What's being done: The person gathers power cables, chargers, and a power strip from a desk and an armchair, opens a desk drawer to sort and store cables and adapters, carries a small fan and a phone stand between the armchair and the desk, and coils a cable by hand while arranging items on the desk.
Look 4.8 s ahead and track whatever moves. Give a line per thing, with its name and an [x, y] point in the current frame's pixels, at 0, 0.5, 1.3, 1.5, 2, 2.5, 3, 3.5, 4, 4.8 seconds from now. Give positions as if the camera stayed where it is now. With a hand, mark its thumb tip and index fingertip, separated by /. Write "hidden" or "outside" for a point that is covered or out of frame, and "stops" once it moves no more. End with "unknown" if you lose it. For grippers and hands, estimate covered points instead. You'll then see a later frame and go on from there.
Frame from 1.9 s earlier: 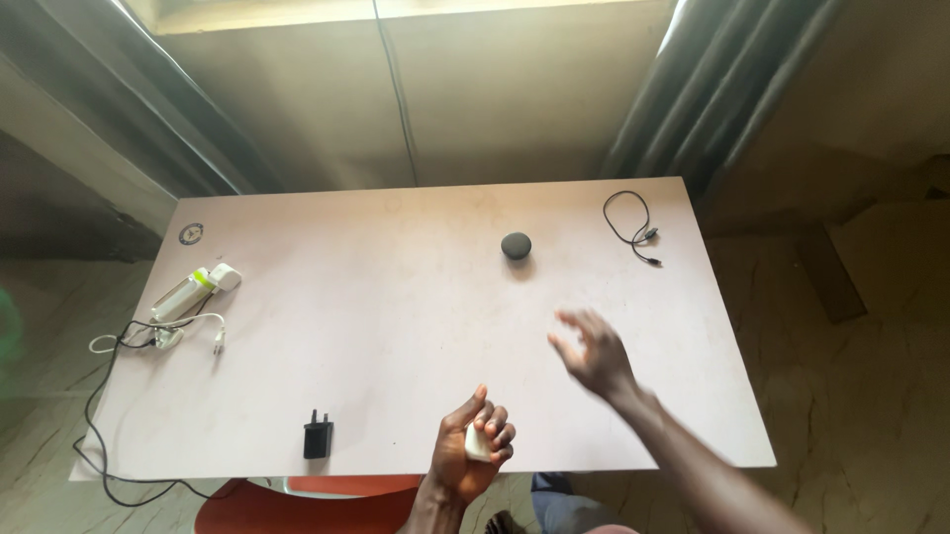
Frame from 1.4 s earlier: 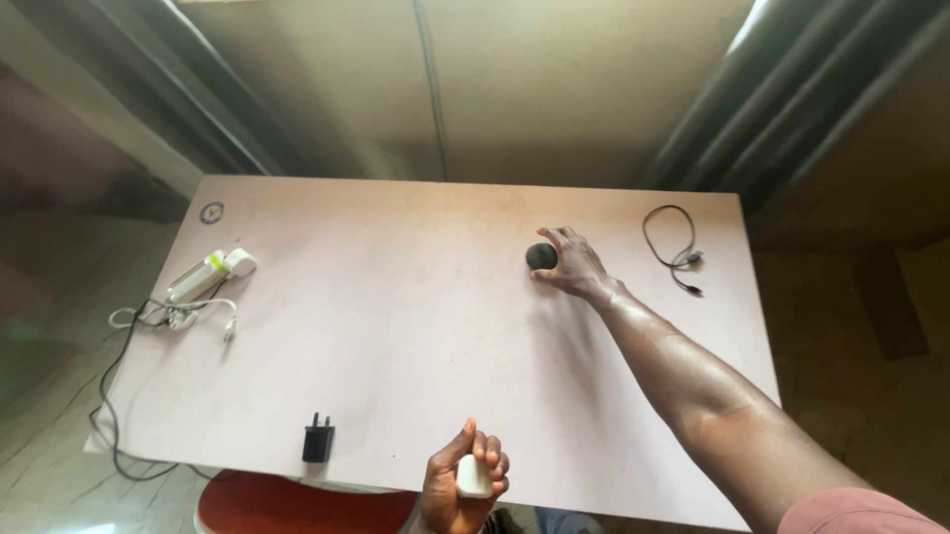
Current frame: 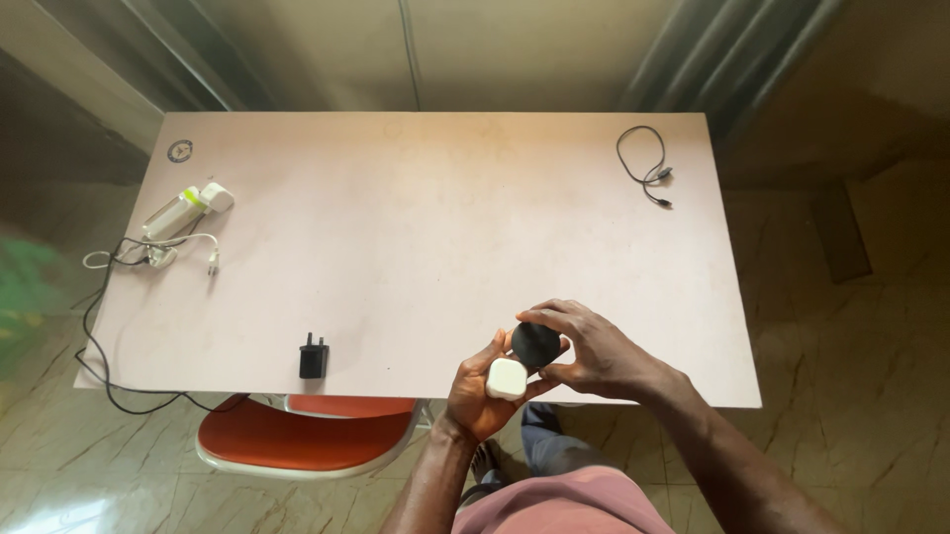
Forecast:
white square earbud case: [506, 380] [514, 397] [517, 524] outside outside outside outside outside outside outside
black round case: [534, 343] [549, 361] [563, 500] outside outside outside outside outside outside outside
white desk drawer: hidden hidden [638, 502] [638, 502] [638, 502] [638, 502] [590, 416] [598, 409] [596, 452] outside
left hand: [495, 327]/[543, 322] [501, 345]/[544, 327] [511, 465]/[557, 440] [512, 508]/[559, 477] outside outside/[558, 529] outside/[543, 513] outside/[526, 513] outside/[535, 520] outside
right hand: [536, 382]/[516, 316] [611, 377]/[611, 348] [678, 509]/[711, 457] outside/[712, 495] outside outside [580, 444]/[589, 405] [578, 448]/[587, 409] [575, 506]/[583, 459] outside

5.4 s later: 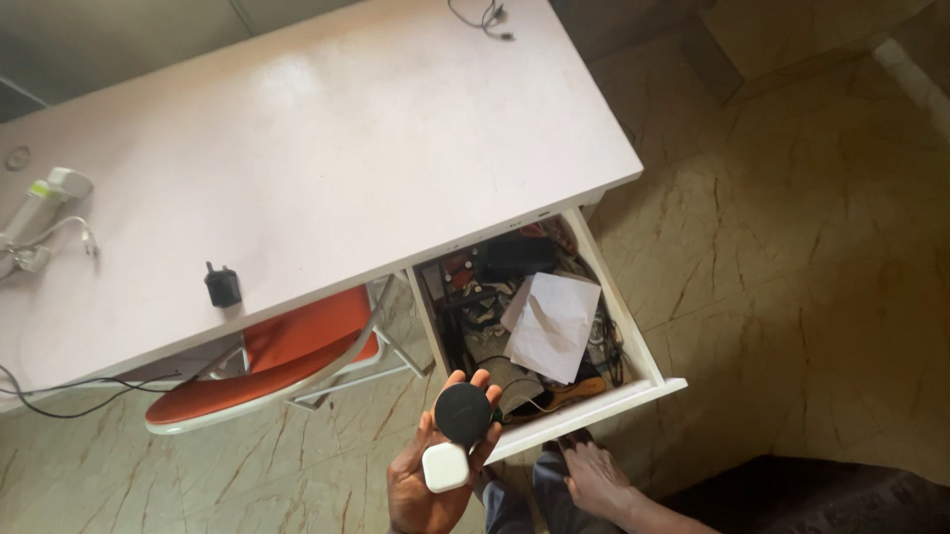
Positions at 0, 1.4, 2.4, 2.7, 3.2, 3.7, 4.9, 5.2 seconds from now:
white square earbud case: [445, 467] [462, 468] [464, 432] [470, 435] [490, 449] [504, 443] [563, 394] [571, 387]
black round case: [463, 412] [606, 354] [586, 363] stops
left hand: [422, 414]/[457, 378] [452, 418]/[497, 396] [455, 382]/[495, 362] [455, 392]/[494, 367] [451, 396]/[512, 371] [451, 400]/[508, 379] [433, 393]/[478, 378] [424, 425]/[475, 400]
right hand: [570, 481]/[572, 465] [589, 374]/[611, 336] [569, 374]/[581, 355] [508, 464]/[520, 416] [487, 485]/[480, 429] [493, 469]/[502, 432] [559, 399]/[571, 392] [564, 453]/[565, 445]

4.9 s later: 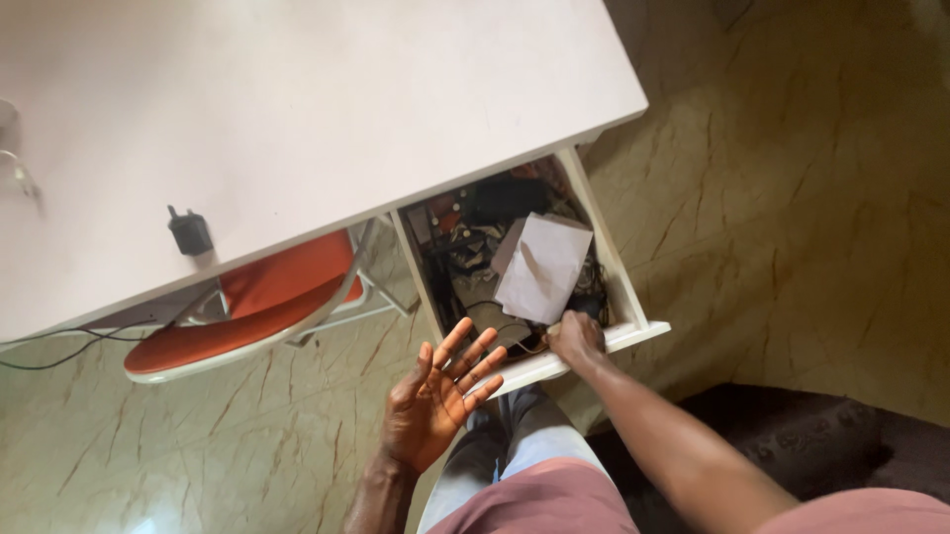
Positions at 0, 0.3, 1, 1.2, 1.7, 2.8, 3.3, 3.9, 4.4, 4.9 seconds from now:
white desk drawer: [558, 363] [558, 363] [558, 363] [560, 363] [559, 341] [519, 206] [502, 178] [493, 176] [483, 175] [483, 175]
left hand: [421, 344]/[470, 322] [413, 380]/[468, 347] [503, 405]/[505, 417] [511, 406]/[489, 386] [518, 402]/[474, 380] [486, 268]/[442, 251] [477, 239]/[452, 244] [471, 227]/[460, 245] [481, 205]/[461, 192] [439, 187]/[420, 166]
right hand: [552, 335]/[564, 327] [560, 391]/[561, 383] [619, 341]/[613, 341] [621, 336]/[617, 338] [613, 323]/[614, 329] [569, 195]/[586, 194] [562, 146]/[567, 159] [559, 143]/[566, 155] [583, 165]/[585, 168] [521, 138]/[526, 129]

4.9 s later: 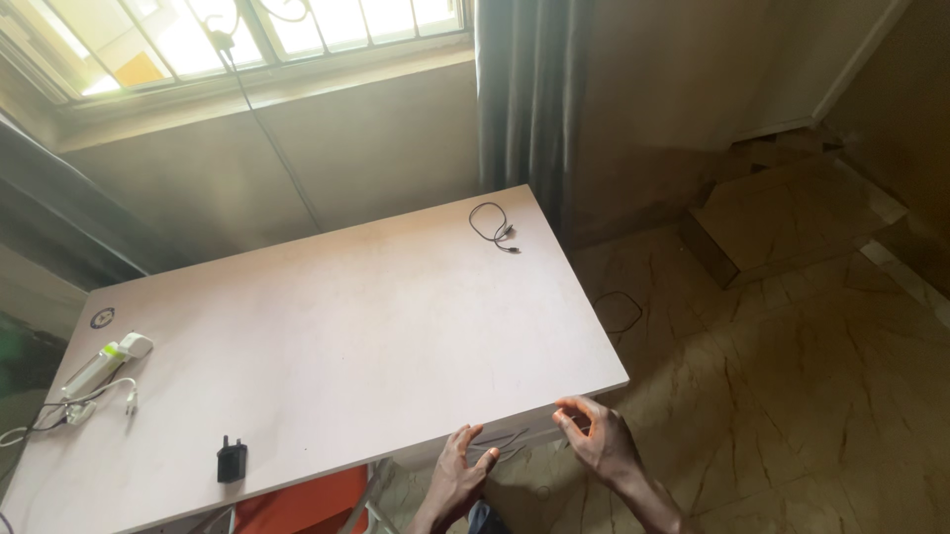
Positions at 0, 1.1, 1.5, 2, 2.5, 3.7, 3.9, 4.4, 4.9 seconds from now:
short black USB cable: [494, 228] [494, 228] [494, 228] [512, 240] [498, 270] [427, 314] [444, 338] [483, 462] outside
left hand: [495, 449]/[477, 427] [463, 353]/[454, 344] [469, 355]/[455, 352] [474, 347]/[461, 346] [481, 322]/[487, 338] [440, 279]/[425, 303] [461, 306]/[442, 325] [461, 408]/[484, 454] outside
right hand: [557, 416]/[559, 406] [534, 284]/[537, 277] [520, 266]/[525, 243] [525, 266]/[527, 262] [512, 278]/[511, 287] [460, 374]/[474, 342] [484, 399]/[493, 364] [563, 476]/[560, 436] [506, 531]/[503, 493]

